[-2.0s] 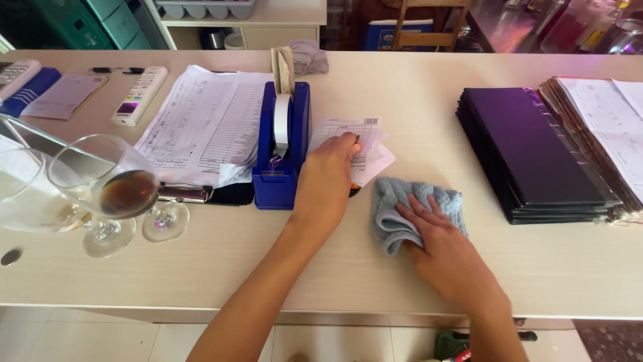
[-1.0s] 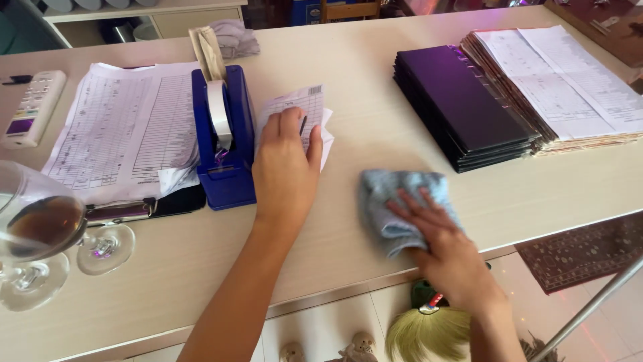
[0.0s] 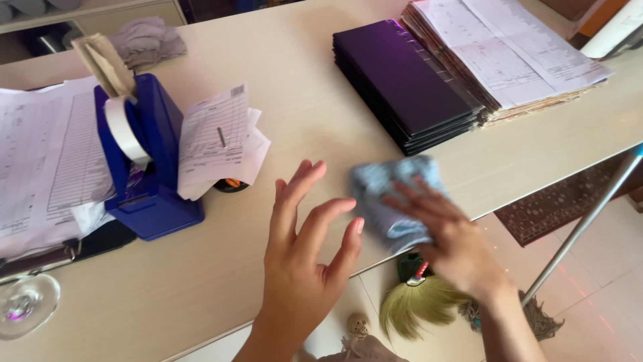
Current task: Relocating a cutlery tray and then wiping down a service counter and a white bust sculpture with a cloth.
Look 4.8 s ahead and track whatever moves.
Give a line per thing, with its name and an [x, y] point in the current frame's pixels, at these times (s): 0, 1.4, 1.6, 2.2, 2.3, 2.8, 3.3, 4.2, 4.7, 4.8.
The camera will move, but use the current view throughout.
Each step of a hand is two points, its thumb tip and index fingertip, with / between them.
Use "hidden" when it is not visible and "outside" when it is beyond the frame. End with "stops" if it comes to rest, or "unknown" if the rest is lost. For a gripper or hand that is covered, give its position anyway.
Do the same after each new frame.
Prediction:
light blue cleaning cloth: [398, 199] [460, 202] [403, 225] [408, 217] [392, 216] [369, 218] [374, 233] [361, 235] [361, 235] [369, 224]
stack of black bill folders: [404, 83] [404, 83] [404, 83] [404, 83] [404, 83] [404, 83] [389, 90] [315, 102] [275, 114] [274, 115]
left hand: [357, 226]/[348, 205] [381, 217]/[383, 198] [363, 204]/[368, 177] [350, 217]/[359, 187] [329, 210]/[337, 181] [356, 171]/[328, 154] [384, 174]/[337, 157] [313, 167]/[292, 157] [285, 200]/[240, 182] [291, 205]/[228, 178]
right hand: [427, 242]/[387, 197] [433, 250]/[424, 194] [397, 282]/[373, 234] [392, 310]/[360, 218] [369, 311]/[338, 216] [458, 138]/[452, 114] [425, 134]/[440, 114] [365, 147]/[367, 121] [348, 222]/[344, 171] [324, 282]/[315, 218]

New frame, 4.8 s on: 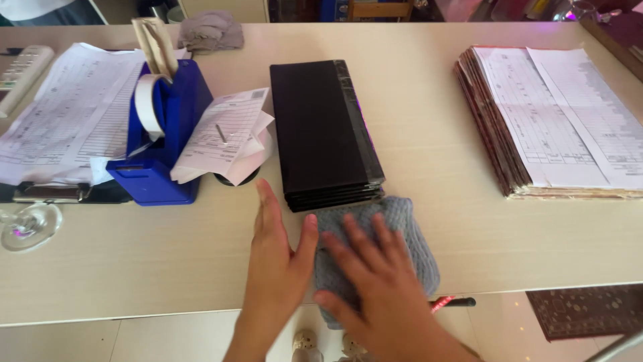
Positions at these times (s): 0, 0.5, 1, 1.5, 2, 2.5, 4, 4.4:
light blue cleaning cloth: [377, 256] [455, 238] [435, 205] [416, 170] [443, 219] [499, 249] outside outside
stack of folders topped with printed forms: [558, 119] [558, 119] [558, 119] [558, 119] [558, 119] [558, 119] [558, 119] [541, 125]
left hand: [312, 216]/[265, 175] [342, 223]/[329, 187] [386, 220]/[379, 189] [397, 225]/[401, 214] [385, 218]/[391, 208] [462, 238]/[468, 225] [442, 236]/[428, 203] [479, 234]/[424, 184]
right hand: [321, 296]/[331, 234] [440, 256]/[438, 213] [415, 240]/[414, 199] [398, 206]/[392, 170] [417, 271]/[403, 226] [443, 301]/[429, 266] [605, 240]/[599, 214] [625, 170]/[617, 165]

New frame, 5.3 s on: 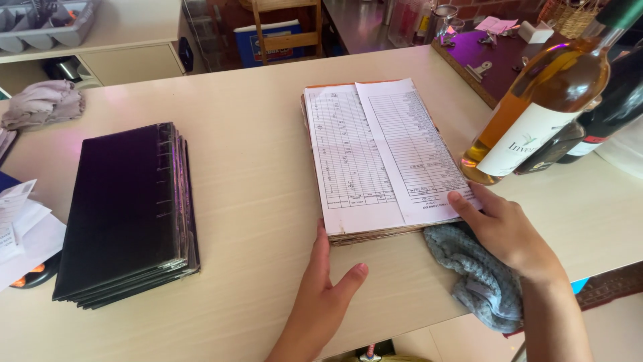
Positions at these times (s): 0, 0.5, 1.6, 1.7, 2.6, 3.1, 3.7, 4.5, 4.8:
light blue cleaning cloth: [474, 274] [474, 274] [474, 274] [373, 255] [410, 210] [397, 163] [441, 202] [448, 254] [500, 213]
stack of folders topped with printed forms: [385, 158] [348, 162] [276, 173] stops
left hand: [365, 264]/[325, 220] [322, 276]/[287, 230] [337, 297]/[278, 240] [356, 301]/[327, 241] [368, 292]/[365, 249] [383, 289]/[380, 247] [383, 293]/[383, 258] [385, 293]/[382, 261] [384, 310]/[385, 280]
right hand: [453, 196]/[460, 172] [412, 197]/[421, 201] [376, 233]/[377, 188] [376, 271]/[370, 220] [409, 250]/[393, 205] [399, 198]/[382, 162] [439, 252]/[417, 209] [437, 298]/[406, 252] [495, 245]/[485, 205]

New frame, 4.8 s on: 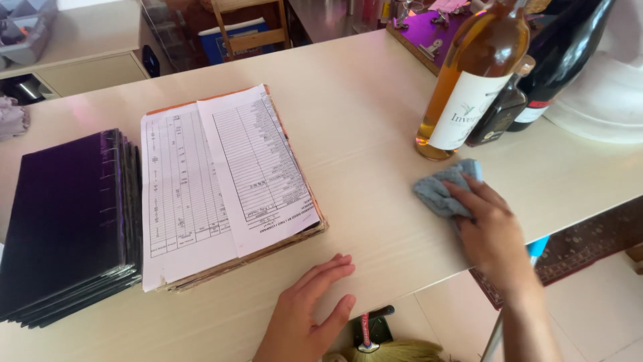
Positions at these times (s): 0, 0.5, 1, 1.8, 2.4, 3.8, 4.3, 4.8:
light blue cleaning cloth: [449, 191] [382, 233] [375, 225] [375, 218] [485, 278] outside outside outside
left hand: [351, 301]/[351, 271] [362, 288]/[363, 262] [360, 278]/[362, 255] [367, 282]/[365, 263] [456, 345]/[453, 297] outside outside outside
right hand: [459, 223]/[447, 184] [381, 265]/[366, 231] [380, 249]/[371, 219] [384, 242]/[373, 211] [503, 327]/[497, 281] outside outside outside

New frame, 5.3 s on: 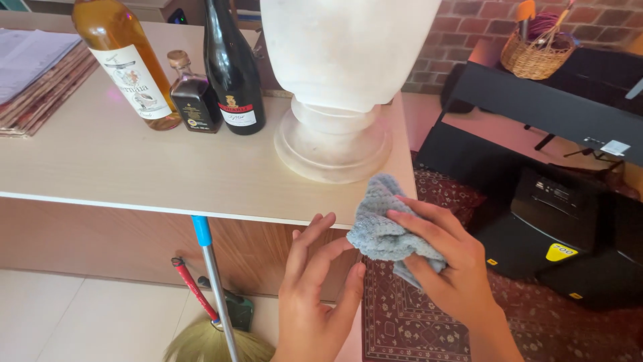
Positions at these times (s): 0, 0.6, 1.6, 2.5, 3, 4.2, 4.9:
light blue cleaning cloth: [389, 226] [383, 215] [378, 182] [384, 171] [382, 173] [375, 127] [375, 132]
left hand: [360, 268]/[350, 243] [358, 227]/[354, 203] [404, 176]/[399, 164] [394, 184]/[388, 174] [399, 184]/[393, 170] [422, 144]/[414, 136] [416, 149]/[408, 142]
right hand: [412, 255]/[400, 214] [403, 242]/[382, 208] [398, 215]/[383, 207] [398, 174]/[384, 168] [396, 177]/[383, 170] [386, 135]/[378, 129] [387, 140]/[377, 135]

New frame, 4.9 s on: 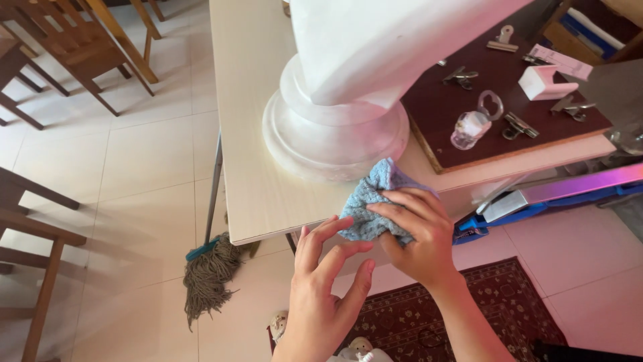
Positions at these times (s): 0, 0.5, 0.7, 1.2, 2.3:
light blue cleaning cloth: [382, 201] [326, 218] [297, 227] [252, 216] [241, 209]
left hand: [369, 267]/[367, 246] [327, 266]/[320, 242] [305, 267]/[274, 216] [228, 268]/[234, 211] [239, 267]/[228, 222]
right hand: [388, 226]/[373, 204] [328, 249]/[318, 227] [320, 248]/[290, 221] [276, 252]/[243, 208] [280, 239]/[234, 199]

